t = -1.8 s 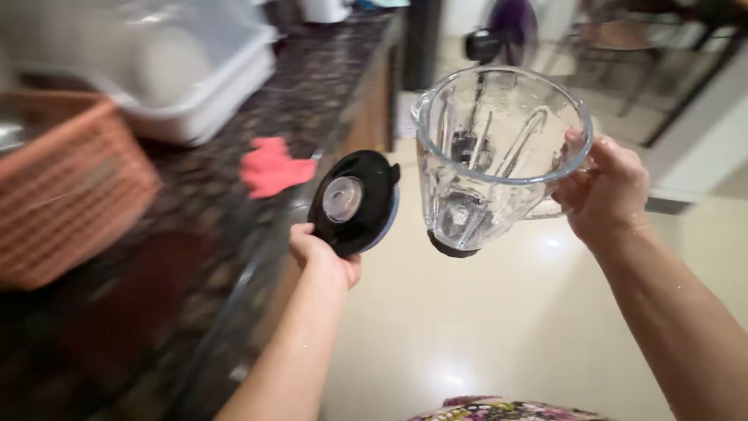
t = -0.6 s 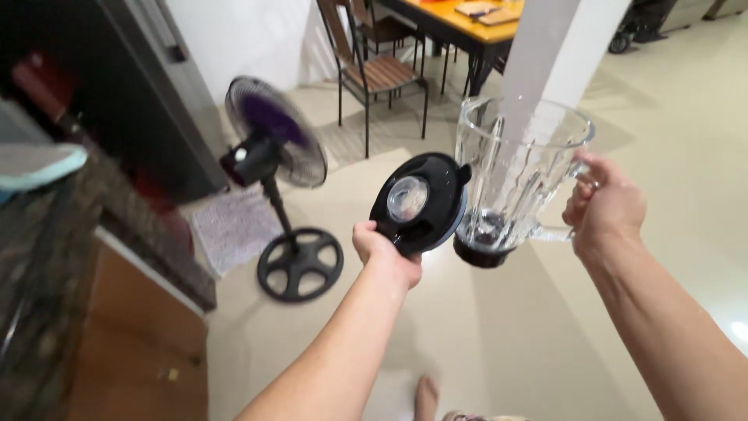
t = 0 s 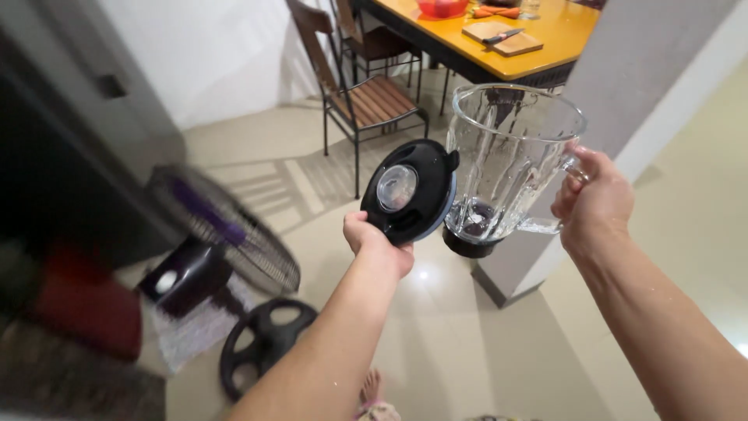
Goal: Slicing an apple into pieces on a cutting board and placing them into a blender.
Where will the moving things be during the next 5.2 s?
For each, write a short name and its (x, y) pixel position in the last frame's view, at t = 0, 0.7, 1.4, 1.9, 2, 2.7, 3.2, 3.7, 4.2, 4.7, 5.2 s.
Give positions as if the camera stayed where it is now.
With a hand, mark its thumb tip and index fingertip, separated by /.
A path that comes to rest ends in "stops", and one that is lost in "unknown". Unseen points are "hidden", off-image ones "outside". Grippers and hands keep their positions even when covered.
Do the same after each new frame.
glass blender jar: (505, 168) (461, 133) (442, 111) (441, 101) (442, 100) (465, 76) (475, 64) (462, 66) stops
black blender lid: (407, 192) (381, 137) (380, 103) (388, 92) (390, 89) (417, 73) (428, 71) (432, 78) (436, 89) (460, 102) (464, 104)
wooden cutting board: (503, 39) (503, 39) (503, 39) (503, 39) (503, 39) (503, 39) (503, 39) (503, 39) (503, 39) (503, 39) (414, 91)
left hand: (366, 209)/(379, 201) (346, 144)/(361, 138) (355, 103)/(366, 101) (366, 87)/(375, 88) (369, 83)/(378, 83) (400, 65)/(409, 66) (411, 64)/(418, 69) (418, 71)/(424, 75) (425, 82)/(431, 86) (417, 84)/(418, 90) (402, 90)/(403, 89)
right hand: (583, 151)/(567, 151) (491, 98)/(478, 99) (452, 82)/(445, 84) (447, 80)/(442, 79) (446, 78)/(442, 78) (467, 60)/(463, 65) (475, 53)/(473, 54) (480, 60)/(476, 68) (443, 84)/(441, 89) (465, 100)/(464, 104) (467, 103)/(467, 107)

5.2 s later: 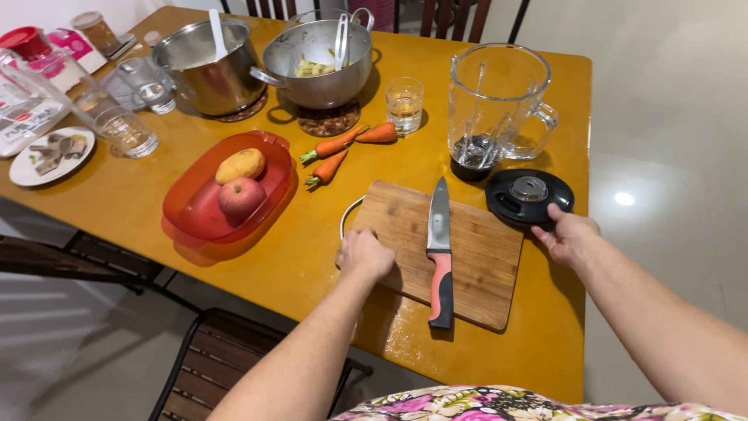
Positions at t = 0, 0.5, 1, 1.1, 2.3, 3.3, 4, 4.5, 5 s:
kitchen knife with pink and black handle: (439, 251) (439, 251) (435, 249) (426, 246) (308, 203) (405, 244) stops
red apple: (241, 196) (241, 196) (231, 195) (227, 195) (265, 160) (394, 215) (400, 220) stops
left hand: (384, 252)/(375, 237) (356, 238)/(352, 232) (249, 194)/(250, 181) (242, 194)/(243, 182) (274, 181)/(240, 139) (395, 219)/(378, 188) (391, 214)/(383, 201) (392, 213)/(384, 199) (412, 212)/(401, 175)
right hand: (554, 205)/(550, 208) (481, 223)/(517, 216) (424, 250)/(451, 238) (420, 252)/(441, 240) (300, 200)/(309, 202) (399, 246)/(413, 241) (403, 254)/(414, 250) (410, 265)/(416, 247) (408, 245)/(414, 240)

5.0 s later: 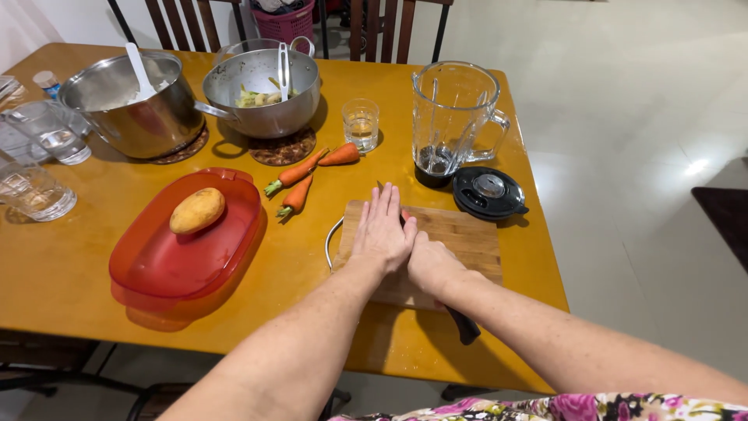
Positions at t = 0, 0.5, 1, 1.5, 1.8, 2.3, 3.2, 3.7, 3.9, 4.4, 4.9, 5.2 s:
kitchen knife with pink and black handle: (416, 248) (414, 245) (405, 240) (407, 246) (408, 247) (408, 248) (399, 245) (409, 251) (411, 254) (414, 255) (408, 270) (411, 267)
red apple: (400, 227) (396, 219) (391, 213) (393, 218) (395, 220) (396, 221) (385, 214) (394, 218) (395, 220) (400, 220) (393, 228) (393, 221)
left hand: (411, 220)/(391, 186) (406, 224)/(385, 184) (405, 223)/(383, 179) (407, 226)/(387, 182) (406, 229)/(388, 183) (405, 232)/(387, 184) (401, 226)/(380, 176) (405, 227)/(388, 185) (410, 227)/(388, 186) (416, 229)/(406, 199) (407, 233)/(398, 206) (408, 230)/(398, 200)
right hand: (417, 254)/(419, 248) (415, 262)/(418, 250) (411, 258)/(414, 250) (407, 257)/(414, 244) (409, 265)/(412, 252) (414, 267)/(415, 254) (395, 259)/(408, 248) (409, 266)/(413, 253) (416, 274)/(416, 254) (418, 274)/(417, 254) (398, 287)/(404, 259) (407, 276)/(415, 269)

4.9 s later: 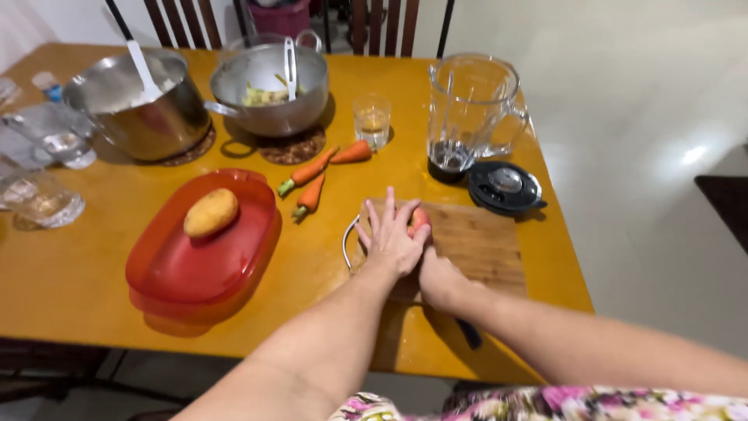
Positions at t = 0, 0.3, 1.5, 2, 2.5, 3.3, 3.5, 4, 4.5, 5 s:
kitchen knife with pink and black handle: (428, 267) (431, 264) (440, 258) (437, 252) (433, 248) (423, 245) (419, 246) (408, 240) (408, 244) (410, 251)
red apple: (413, 225) (413, 218) (390, 214) (390, 224) (394, 218) (390, 224) stops
left hand: (428, 230)/(416, 203) (429, 227)/(416, 197) (412, 226)/(379, 186) (387, 218)/(381, 206) (387, 220)/(377, 204) (385, 234)/(377, 202) (388, 236)/(379, 210) (385, 238)/(379, 212) (382, 235)/(377, 211) (382, 227)/(381, 209)
right hand: (419, 285)/(423, 255) (428, 273)/(434, 265) (435, 258)/(439, 267) (431, 250)/(436, 259) (428, 248)/(437, 255) (420, 244)/(429, 248) (414, 245)/(423, 249) (413, 253)/(414, 239) (412, 253)/(412, 244) (408, 251)/(412, 247)

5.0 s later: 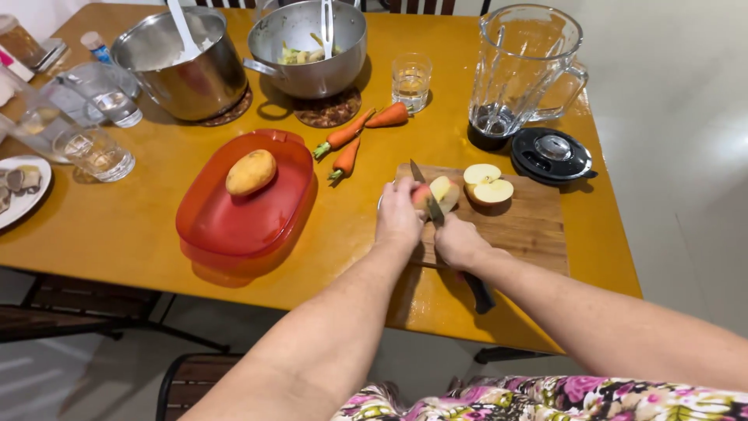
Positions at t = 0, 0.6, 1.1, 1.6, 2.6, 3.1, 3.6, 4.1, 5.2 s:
kitchen knife with pink and black handle: (443, 229) (459, 225) (457, 230) (456, 222) (497, 215) (532, 218) (539, 217) (432, 189) (317, 228)
apple half: (487, 186) (487, 186) (487, 186) (487, 186) (487, 186) (487, 186) (493, 181) (387, 167) (275, 224)
left hand: (416, 204)/(416, 186) (420, 197)/(409, 195) (413, 186)/(408, 190) (436, 197)/(407, 179) (425, 186)/(420, 172) (478, 189)/(456, 158) (501, 204)/(482, 163) (409, 182)/(363, 147) (288, 220)/(260, 221)
right hand: (442, 230)/(446, 226) (459, 226)/(467, 229) (459, 233)/(468, 235) (458, 224)/(466, 224) (493, 215)/(499, 217) (527, 215)/(533, 223) (537, 215)/(543, 220) (424, 191)/(431, 197) (307, 230)/(318, 234)

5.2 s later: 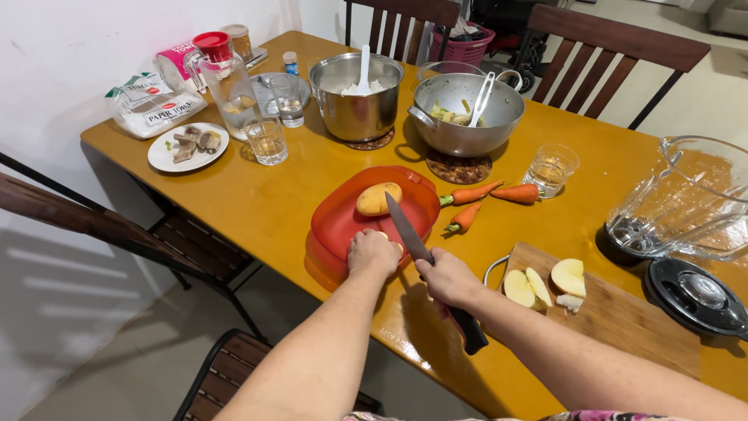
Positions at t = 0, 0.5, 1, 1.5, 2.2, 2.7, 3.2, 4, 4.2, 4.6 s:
kitchen knife with pink and black handle: (425, 263) (529, 270) (612, 334) (620, 335) (644, 352) (629, 339) (639, 320) (616, 308) (605, 307) (581, 291)
red apple: (526, 289) (526, 289) (533, 276) (537, 283) (525, 271) (516, 263) hidden hidden hidden hidden
apple quarter: (568, 278) (568, 278) (568, 278) (568, 278) (577, 269) (593, 264) (590, 279) (589, 279) (573, 279) (548, 271)
left hand: (396, 245)/(370, 237) (489, 241)/(487, 218) (543, 301)/(515, 256) (536, 290)/(527, 257) (583, 305)/(570, 240) (623, 294)/(584, 250) (585, 266)/(606, 271) (578, 254)/(602, 272) (561, 257)/(590, 270) (536, 248)/(556, 258)
right hand: (418, 262)/(423, 268) (521, 265)/(524, 275) (605, 329)/(601, 339) (617, 330)/(613, 342) (640, 340)/(631, 356) (627, 337)/(622, 304) (648, 293)/(617, 304) (616, 293)/(626, 266) (602, 298)/(611, 266) (580, 280)/(575, 252)

